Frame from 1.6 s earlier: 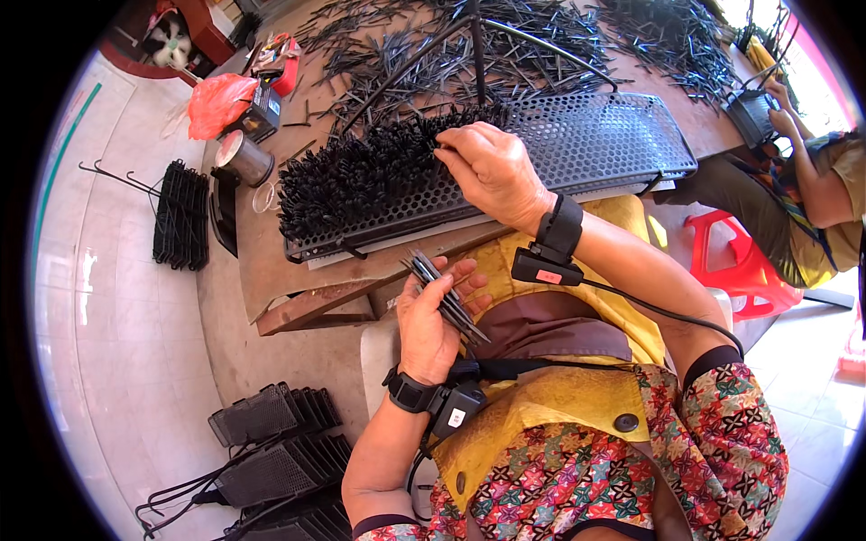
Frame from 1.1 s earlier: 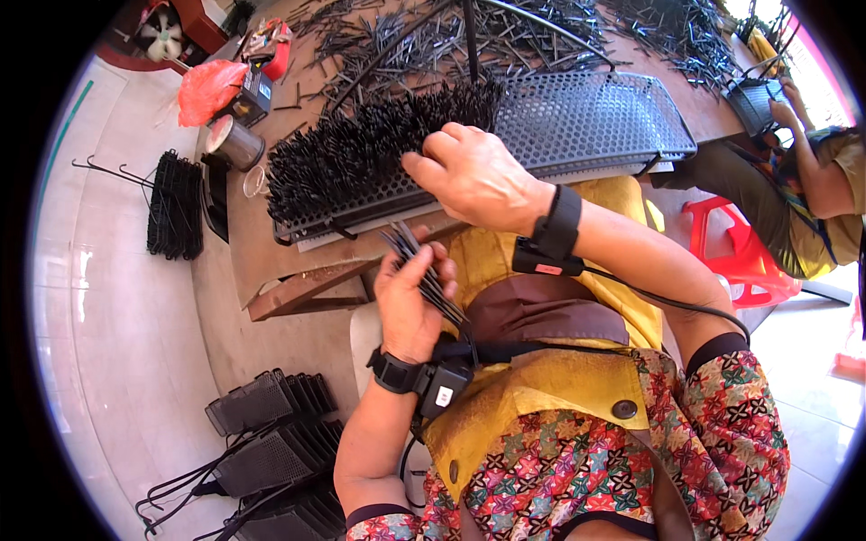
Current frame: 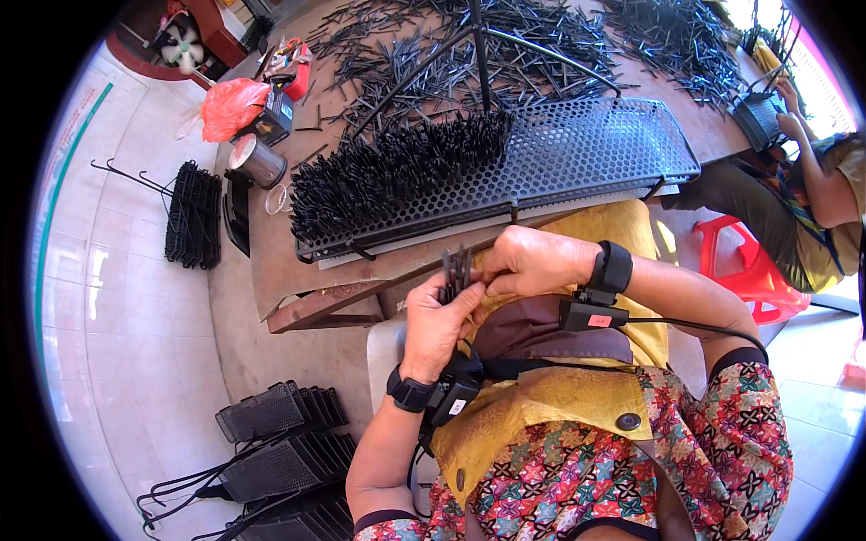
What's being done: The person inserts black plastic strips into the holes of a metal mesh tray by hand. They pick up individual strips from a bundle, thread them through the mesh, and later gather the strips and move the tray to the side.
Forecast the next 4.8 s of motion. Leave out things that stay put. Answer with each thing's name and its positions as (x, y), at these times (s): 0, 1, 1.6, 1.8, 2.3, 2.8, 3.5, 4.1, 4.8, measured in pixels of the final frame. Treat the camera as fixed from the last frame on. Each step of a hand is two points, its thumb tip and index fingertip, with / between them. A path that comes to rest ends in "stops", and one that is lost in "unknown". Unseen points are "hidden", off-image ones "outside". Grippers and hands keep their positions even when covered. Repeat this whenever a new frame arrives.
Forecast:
small bundle of black plastic strips: (456, 279) (440, 303) (438, 298) (441, 296) (441, 310) (448, 312) (460, 310) (443, 315) (437, 309)
black plastic strip: hidden hidden hidden hidden hidden hidden hidden (435, 266) (438, 248)
left hand: (478, 286)/(476, 278) (438, 284)/(444, 273) (439, 283)/(448, 269) (442, 284)/(454, 269) (437, 283)/(449, 276) (441, 284)/(453, 276) (470, 295)/(477, 292) (450, 287)/(449, 288) (440, 283)/(442, 275)
right hand: (493, 292)/(499, 283) (423, 180)/(419, 156) (412, 199)/(407, 181) (396, 190)/(427, 178) (465, 256)/(467, 253) (487, 340)/(471, 321) (475, 270)/(472, 253) (442, 178)/(433, 162) (435, 212)/(439, 200)

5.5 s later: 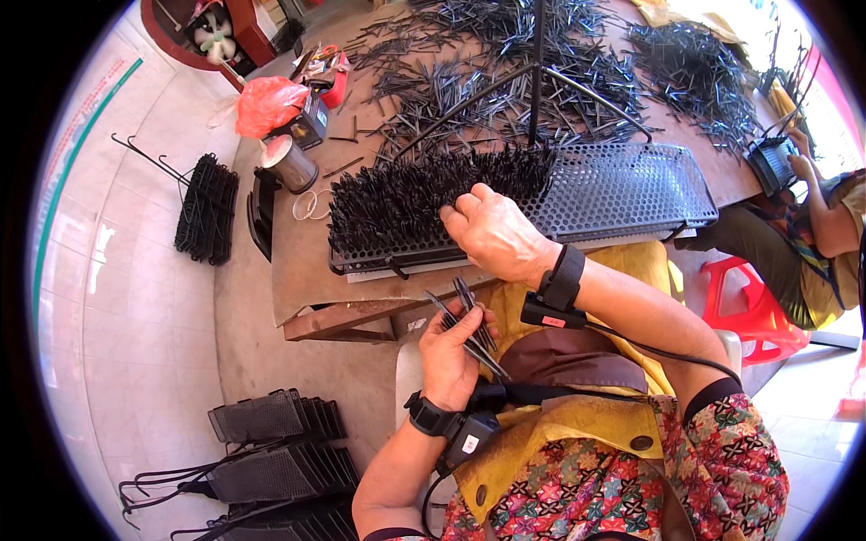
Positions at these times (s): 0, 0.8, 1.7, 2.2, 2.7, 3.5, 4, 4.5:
small bundle of black plastic strips: (472, 329) (473, 339) (480, 335) (526, 364) (498, 338) (489, 331) (493, 340) (495, 348)
black plastic strip: hidden hidden hidden hidden hidden hidden (491, 302) (511, 299)
left hand: (476, 310)/(473, 299) (465, 306)/(474, 300) (486, 308)/(492, 301) (535, 356)/(537, 346) (503, 322)/(510, 312) (492, 320)/(500, 306) (492, 317)/(493, 311) (497, 322)/(497, 318)
right hand: (465, 240)/(453, 218) (475, 218)/(480, 209) (484, 280)/(484, 262) (505, 200)/(508, 185) (476, 229)/(467, 222) (506, 188)/(514, 179) (485, 231)/(467, 212) (512, 262)/(512, 263)

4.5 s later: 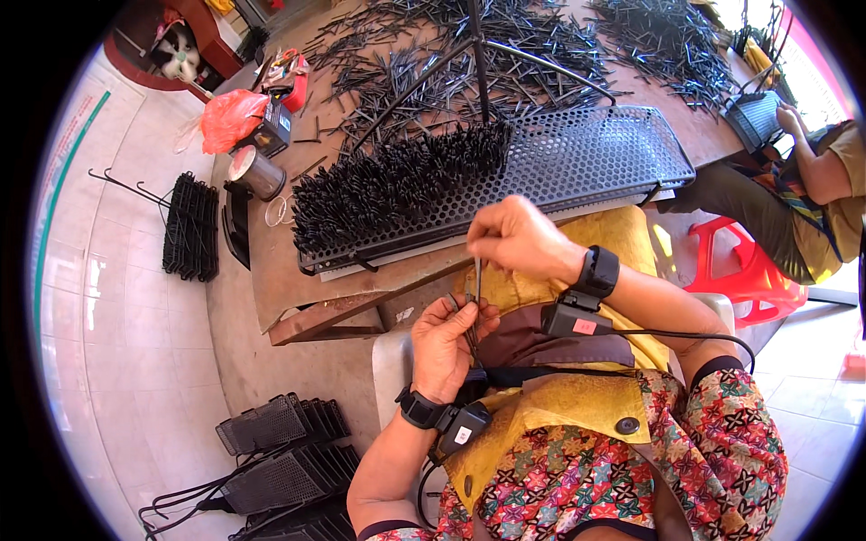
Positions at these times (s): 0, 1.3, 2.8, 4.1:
left hand: (467, 305)/(468, 301) (462, 298)/(468, 279) (458, 290)/(460, 271) (352, 73)/(347, 75)
right hand: (474, 243)/(475, 244) (466, 174)/(469, 161) (439, 211)/(421, 192) (624, 275)/(628, 264)

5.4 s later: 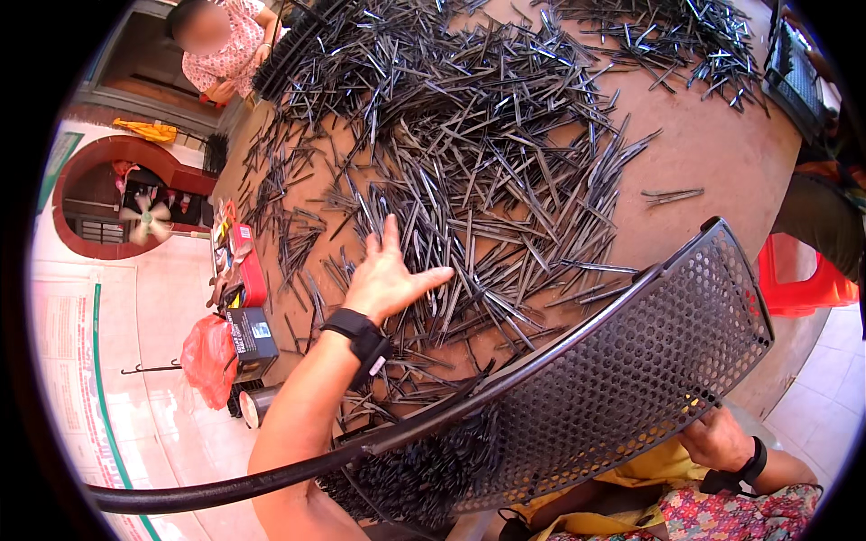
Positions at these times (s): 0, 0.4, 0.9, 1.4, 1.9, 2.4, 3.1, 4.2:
large bundle of black plastic strips: (386, 237) (365, 248) (371, 246) (405, 274) (388, 282) (389, 271) (375, 264) (255, 470)
left hand: (445, 278)/(380, 217) (372, 297)/(338, 254) (367, 299)/(351, 288) (385, 319)/(373, 269) (354, 314)/(351, 303) (351, 312)/(350, 301) (343, 291)/(340, 284) (232, 453)/(236, 446)
right hand: (682, 434)/(675, 415) (679, 439)/(679, 427) (676, 443)/(678, 427) (676, 445)/(680, 430) (675, 448)/(680, 433) (675, 446)/(683, 433) (676, 447)/(684, 433) (666, 442)/(668, 431)

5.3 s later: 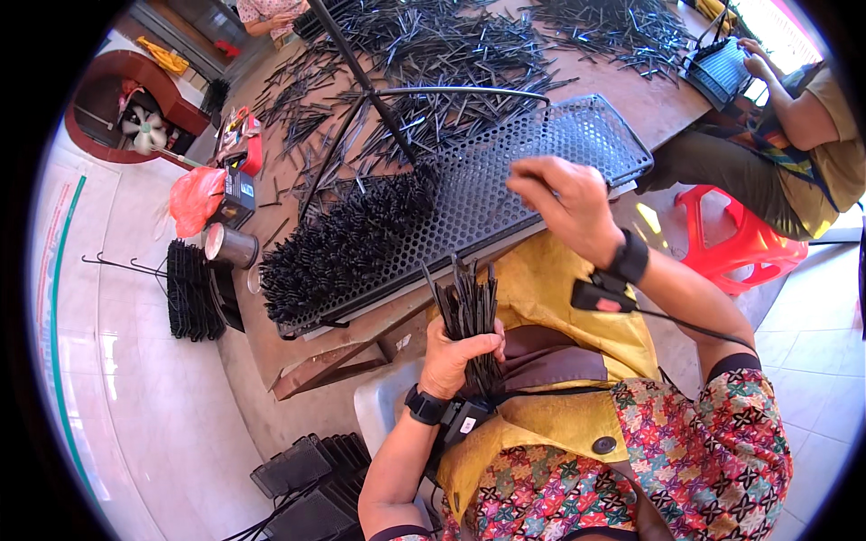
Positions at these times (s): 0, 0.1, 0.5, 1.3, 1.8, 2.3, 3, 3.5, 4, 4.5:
large bundle of black plastic strips: (471, 322) (470, 313) (474, 300) (470, 302) (470, 302) (468, 299) (468, 298) (466, 302) (458, 305) (465, 308)
black plastic strip: hidden (487, 173) (447, 149) (445, 157) (445, 157) (445, 157) hidden hidden hidden hidden
black plastic strip: hidden hidden hidden hidden hidden (486, 241) (492, 214) (447, 151) hidden hidden
black plastic strip: hidden hidden hidden hidden hidden hidden (495, 239) (495, 239) (495, 239) (507, 268)
left hand: (496, 339)/(491, 320) (498, 329)/(492, 310) (502, 314)/(493, 294) (498, 316)/(490, 288) (498, 321)/(490, 289) (497, 313)/(490, 292) (495, 314)/(493, 296) (495, 320)/(484, 276) (488, 320)/(475, 275) (493, 326)/(483, 278)
right hand: (516, 188)/(517, 174) (496, 155)/(500, 144) (452, 134)/(456, 126) (472, 239)/(470, 236) (486, 256)/(482, 251) (491, 217)/(495, 214) (503, 187)/(501, 180) (463, 141)/(461, 127) (502, 216)/(509, 206) (516, 290)/(515, 289)

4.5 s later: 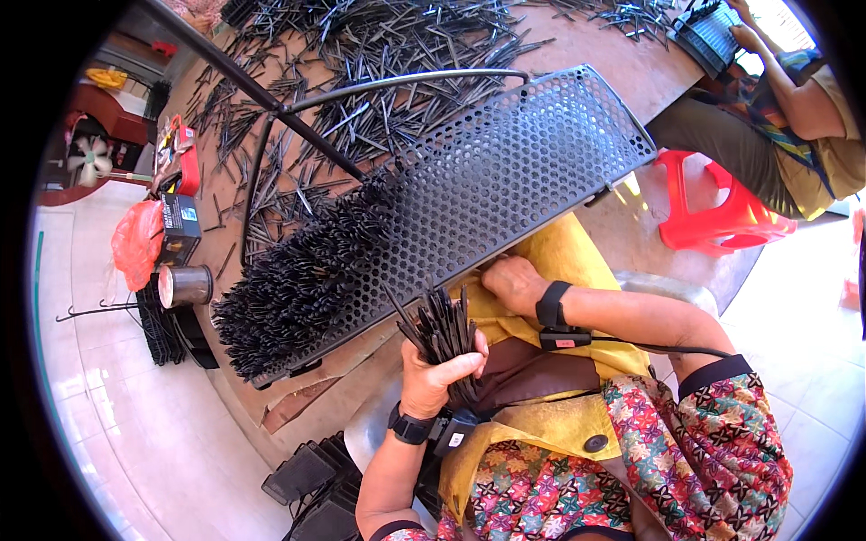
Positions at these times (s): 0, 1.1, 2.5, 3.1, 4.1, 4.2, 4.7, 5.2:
black plastic strip: (484, 266) (403, 138) hidden hidden hidden hidden hidden hidden
black plastic strip: hidden hidden hidden (459, 304) (411, 149) (408, 148) hidden hidden
left hand: (480, 360)/(461, 301) (482, 350)/(478, 335) (479, 366)/(473, 323) (485, 362)/(480, 335) (475, 347)/(458, 308) (475, 348)/(456, 308) (472, 351)/(458, 312) (474, 357)/(459, 303)
right hand: (497, 289)/(495, 286) (423, 126)/(429, 93) (455, 304)/(449, 290) (468, 283)/(467, 280) (435, 121)/(429, 108) (427, 125)/(417, 113) (444, 172)/(415, 149) (496, 279)/(494, 262)

